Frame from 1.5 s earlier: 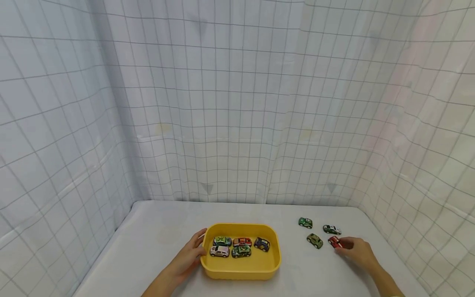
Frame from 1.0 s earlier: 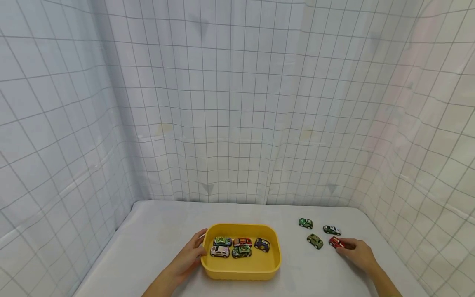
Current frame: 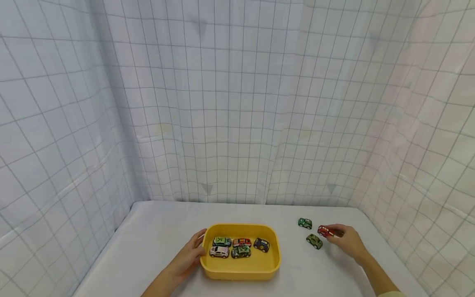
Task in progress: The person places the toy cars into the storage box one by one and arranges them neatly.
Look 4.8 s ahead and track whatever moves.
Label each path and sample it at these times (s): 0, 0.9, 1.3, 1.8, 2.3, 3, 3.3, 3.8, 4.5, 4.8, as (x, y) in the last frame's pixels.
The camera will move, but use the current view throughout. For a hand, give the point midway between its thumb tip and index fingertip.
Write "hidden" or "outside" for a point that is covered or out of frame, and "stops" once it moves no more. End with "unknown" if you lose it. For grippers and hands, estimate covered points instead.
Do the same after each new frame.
red toy car: (325, 231) (286, 230) (271, 233) (261, 243) (259, 252) (259, 253) (259, 253) (263, 254) stops
right hand: (319, 233) (279, 232) (264, 234) (254, 244) (253, 252) (251, 253) (253, 254) (251, 249) (256, 242) (262, 240)

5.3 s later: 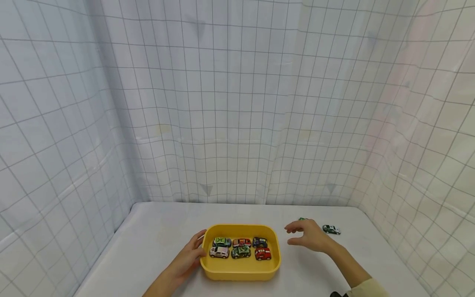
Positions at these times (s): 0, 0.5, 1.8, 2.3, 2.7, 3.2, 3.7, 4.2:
white and green toy car: (332, 229) (332, 229) (332, 229) (331, 228) (330, 228) (334, 227) (328, 223) (321, 223)
right hand: (277, 235) (294, 234) (325, 226) (324, 227) (324, 228) (329, 228) (323, 224) (315, 224)

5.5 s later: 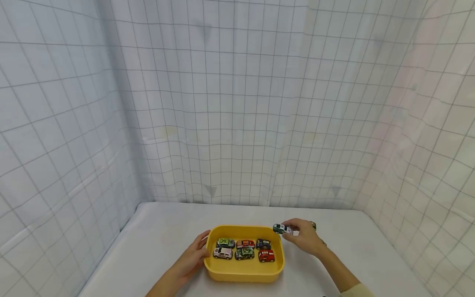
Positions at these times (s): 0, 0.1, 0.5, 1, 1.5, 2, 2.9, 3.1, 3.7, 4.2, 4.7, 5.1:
white and green toy car: (284, 229) (279, 230) (258, 238) (242, 244) (229, 253) (223, 260) (223, 264) stops
right hand: (274, 230) (269, 231) (249, 239) (234, 246) (220, 254) (214, 261) (221, 258) (226, 259) (242, 251) (259, 242) (278, 237) (293, 237)

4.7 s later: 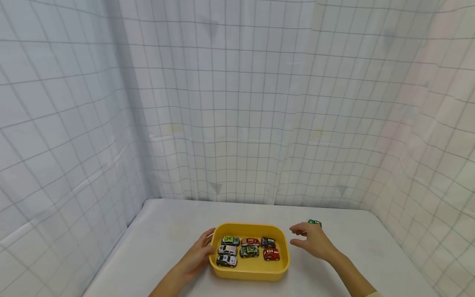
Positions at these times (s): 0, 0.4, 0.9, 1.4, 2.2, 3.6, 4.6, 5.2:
olive camouflage toy car: (324, 243) (324, 243) (324, 243) (324, 243) (324, 242) (304, 235) (289, 236) (270, 239)
right hand: (282, 235) (297, 236) (316, 239) (320, 245) (318, 244) (297, 236) (282, 237) (263, 240)

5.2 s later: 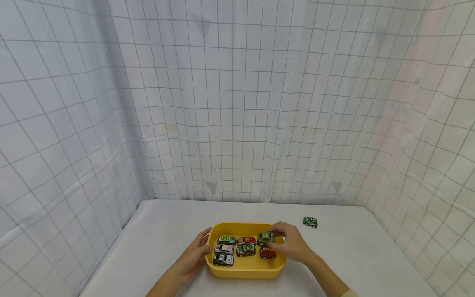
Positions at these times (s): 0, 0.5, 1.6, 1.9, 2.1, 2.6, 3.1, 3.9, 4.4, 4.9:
olive camouflage toy car: (266, 238) (251, 247) (245, 262) stops
right hand: (259, 239) (244, 249) (241, 255) (244, 251) (249, 246) (260, 239) (275, 228) (291, 222) (299, 220) (305, 218)

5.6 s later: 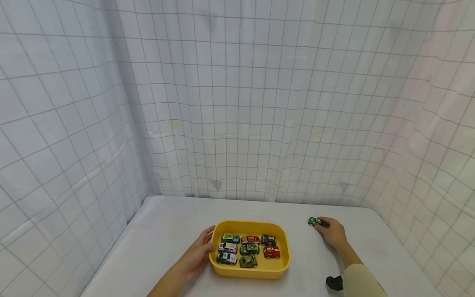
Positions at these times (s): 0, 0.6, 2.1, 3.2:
dark green toy car: (315, 222) (317, 223) (305, 222) (274, 237)
right hand: (310, 222) (310, 223) (299, 223) (266, 237)

